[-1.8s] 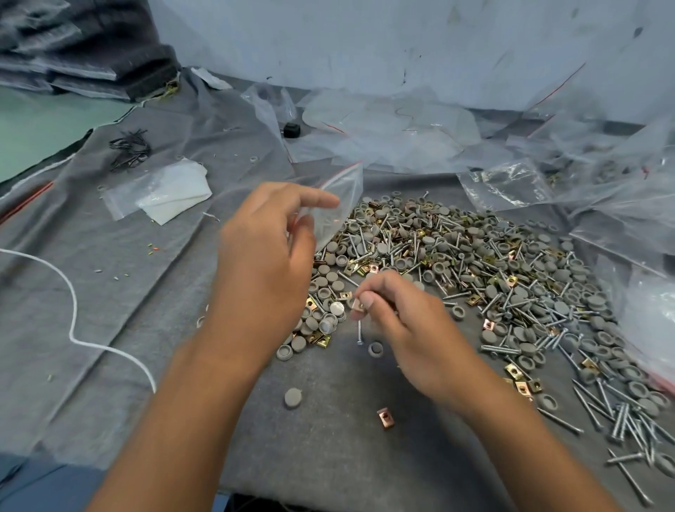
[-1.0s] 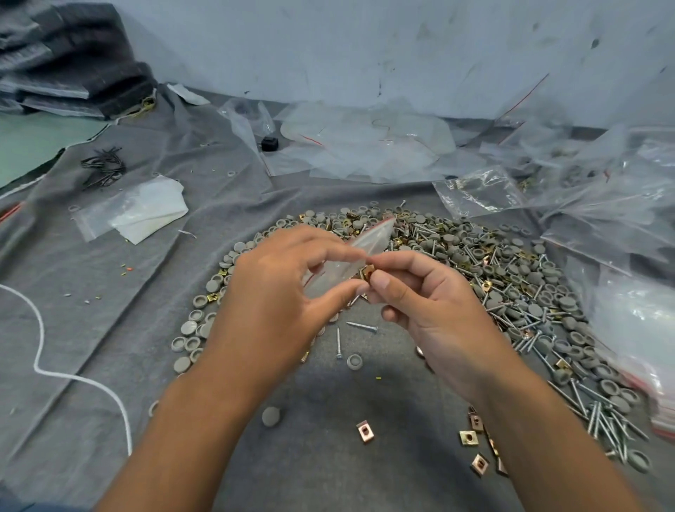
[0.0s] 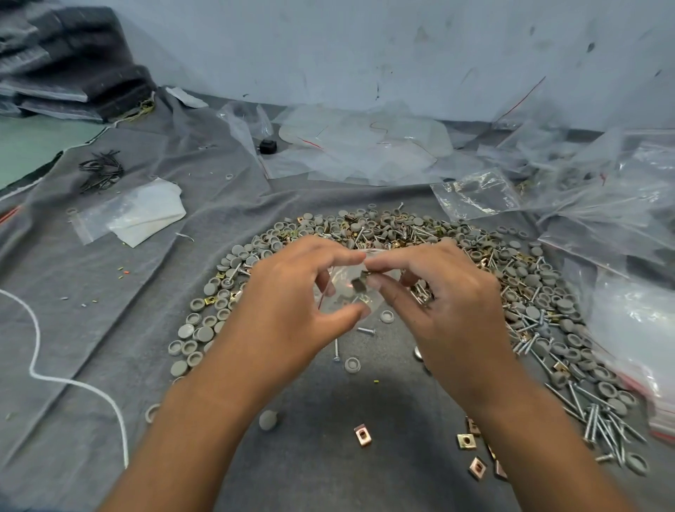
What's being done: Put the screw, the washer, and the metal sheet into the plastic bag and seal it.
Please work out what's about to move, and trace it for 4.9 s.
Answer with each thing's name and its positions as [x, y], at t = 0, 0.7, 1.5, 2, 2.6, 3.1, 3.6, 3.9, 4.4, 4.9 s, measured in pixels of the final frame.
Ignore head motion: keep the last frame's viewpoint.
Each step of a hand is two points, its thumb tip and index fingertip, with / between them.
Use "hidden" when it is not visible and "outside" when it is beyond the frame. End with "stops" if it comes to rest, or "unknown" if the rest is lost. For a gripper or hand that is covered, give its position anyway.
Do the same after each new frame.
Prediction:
clear zip bag with red seal: [348, 287] [306, 226] [310, 236] [340, 274] [340, 258] [346, 261] [368, 274] [373, 278] [377, 293] [391, 284]
brass square metal clip: hidden [299, 360] [328, 295] [337, 285] hidden hidden hidden hidden hidden hidden
yellow square metal clip: hidden hidden [331, 406] [331, 406] [330, 405] [492, 382] hidden hidden hidden hidden
silver screw: hidden hidden hidden hidden hidden [473, 359] [465, 357] [462, 314] hidden hidden
left hand: [367, 309]/[370, 255] [321, 254]/[300, 197] [320, 265]/[307, 209] [355, 299]/[356, 239] [345, 293]/[342, 230] [358, 294]/[353, 233] [370, 312]/[375, 250] [377, 315]/[383, 250] [393, 323]/[403, 267] [400, 320]/[405, 252]
right hand: [374, 276]/[371, 260] [299, 362]/[290, 345] [328, 304]/[319, 298] [359, 267]/[360, 254] [319, 404]/[309, 386] [482, 382]/[494, 371] [474, 370]/[473, 364] [456, 320]/[458, 314] [388, 280]/[410, 276] [465, 349]/[462, 336]

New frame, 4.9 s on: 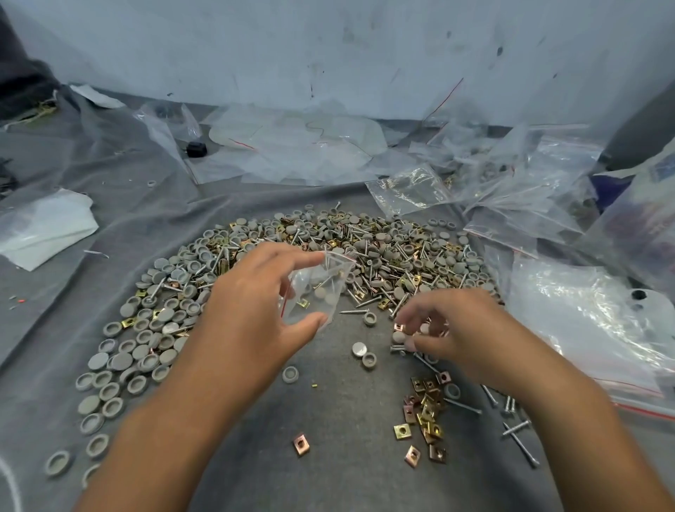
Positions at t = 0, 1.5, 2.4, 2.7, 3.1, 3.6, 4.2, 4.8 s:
clear zip bag with red seal: [316, 287] [321, 286] [318, 290] [318, 291] [320, 293] [325, 291] [338, 298] [335, 292]
silver screw: hidden hidden hidden [424, 353] [417, 364] [421, 294] [359, 274] hidden
left hand: [329, 322]/[329, 253] [332, 321]/[332, 255] [330, 323]/[329, 257] [329, 327]/[330, 259] [331, 326]/[331, 260] [334, 326]/[336, 262] [347, 333]/[352, 272] [343, 328]/[347, 264]
right hand: [398, 342]/[394, 330] [421, 366]/[423, 351] [422, 347]/[419, 336] [408, 348]/[406, 341] [403, 356]/[399, 347] [420, 297]/[420, 305] [362, 282]/[368, 266] [404, 345]/[398, 330]

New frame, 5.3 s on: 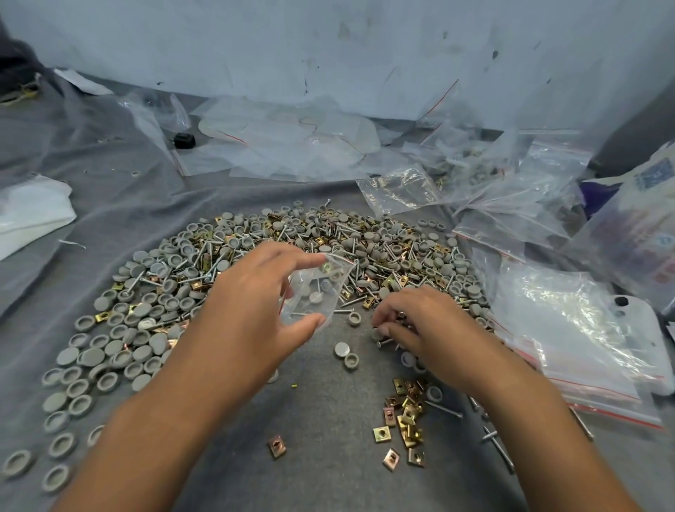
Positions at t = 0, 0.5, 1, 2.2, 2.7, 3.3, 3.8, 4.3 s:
clear zip bag with red seal: [316, 289] [312, 287] [313, 294] [289, 204] [343, 215] [368, 224] [365, 222] [371, 232]
silver screw: [386, 342] [384, 334] [333, 258] hidden hidden hidden hidden hidden
left hand: [325, 323]/[330, 255] [323, 321]/[326, 253] [326, 324]/[330, 258] [207, 205]/[243, 199] [317, 279]/[301, 219] [311, 273]/[304, 220] [300, 267]/[296, 219] [307, 276]/[285, 208]
right hand: [374, 327]/[369, 325] [377, 333]/[380, 336] [340, 274]/[344, 252] [338, 284]/[339, 265] [358, 267]/[366, 254] [358, 273]/[375, 244] [373, 262]/[369, 219] [358, 276]/[373, 210]

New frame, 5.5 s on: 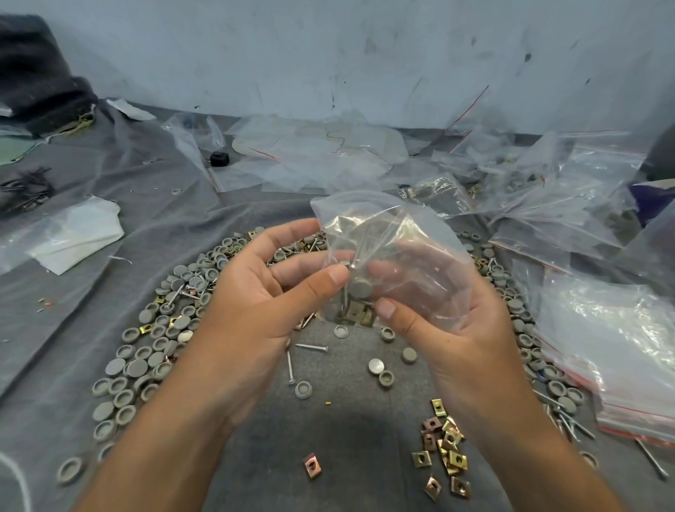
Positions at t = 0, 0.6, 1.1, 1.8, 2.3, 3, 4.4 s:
clear zip bag with red seal: [392, 259] [390, 272] [383, 271] [383, 272] [381, 323] [385, 313] [383, 308]
left hand: [343, 270]/[324, 222] [357, 298]/[333, 260] [359, 299]/[342, 257] [347, 273]/[357, 247] [372, 299]/[356, 273] [362, 266]/[353, 258] [338, 271]/[319, 222]
right hand: [377, 311]/[391, 249] [376, 298]/[384, 256] [369, 299]/[380, 257] [385, 288]/[380, 256] [407, 266]/[398, 258] [415, 266]/[412, 254] [449, 253]/[484, 232]

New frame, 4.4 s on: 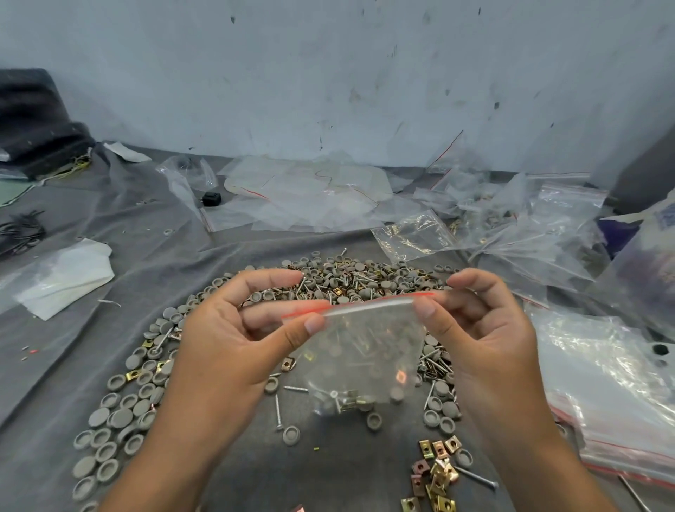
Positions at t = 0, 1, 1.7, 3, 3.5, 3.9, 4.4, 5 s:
clear zip bag with red seal: hidden hidden hidden hidden [598, 366] [346, 317] [321, 338] [325, 321]
left hand: [322, 323]/[304, 274] [342, 318]/[313, 300] [352, 349]/[305, 320] [320, 317]/[314, 275] [360, 345]/[357, 311] [418, 384]/[364, 347] [328, 336]/[326, 334] [371, 362]/[335, 356]
right hand: [423, 303]/[454, 282] [379, 326]/[399, 282] [383, 338]/[408, 303] [587, 453]/[572, 387] [596, 334]/[606, 347] [366, 328]/[362, 303] [425, 312]/[433, 287] [425, 332]/[427, 326]

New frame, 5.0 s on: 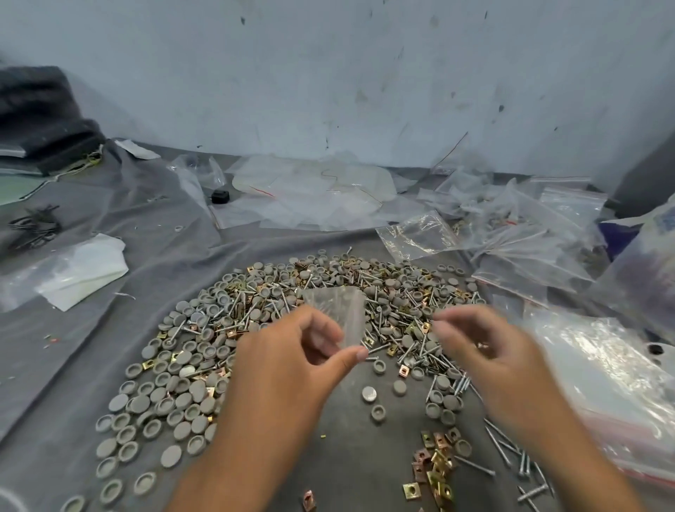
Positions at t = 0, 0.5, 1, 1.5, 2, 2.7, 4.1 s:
clear zip bag with red seal: [335, 315] [332, 350] [332, 356] [349, 380] [353, 382] [364, 385] [347, 359]
small bunch of silver screws: hidden hidden hidden [339, 302] [365, 300] [408, 299] [343, 346]
left hand: [378, 354]/[344, 348] [321, 328]/[307, 331] [326, 355]/[336, 326] [363, 358]/[354, 325] [370, 363]/[354, 330] [386, 380]/[366, 336] [376, 370]/[366, 343]
right hand: [429, 327]/[431, 321] [346, 360]/[352, 363] [341, 284]/[335, 272] [337, 314]/[331, 297] [364, 301]/[367, 297] [404, 306]/[409, 303] [335, 354]/[349, 337]

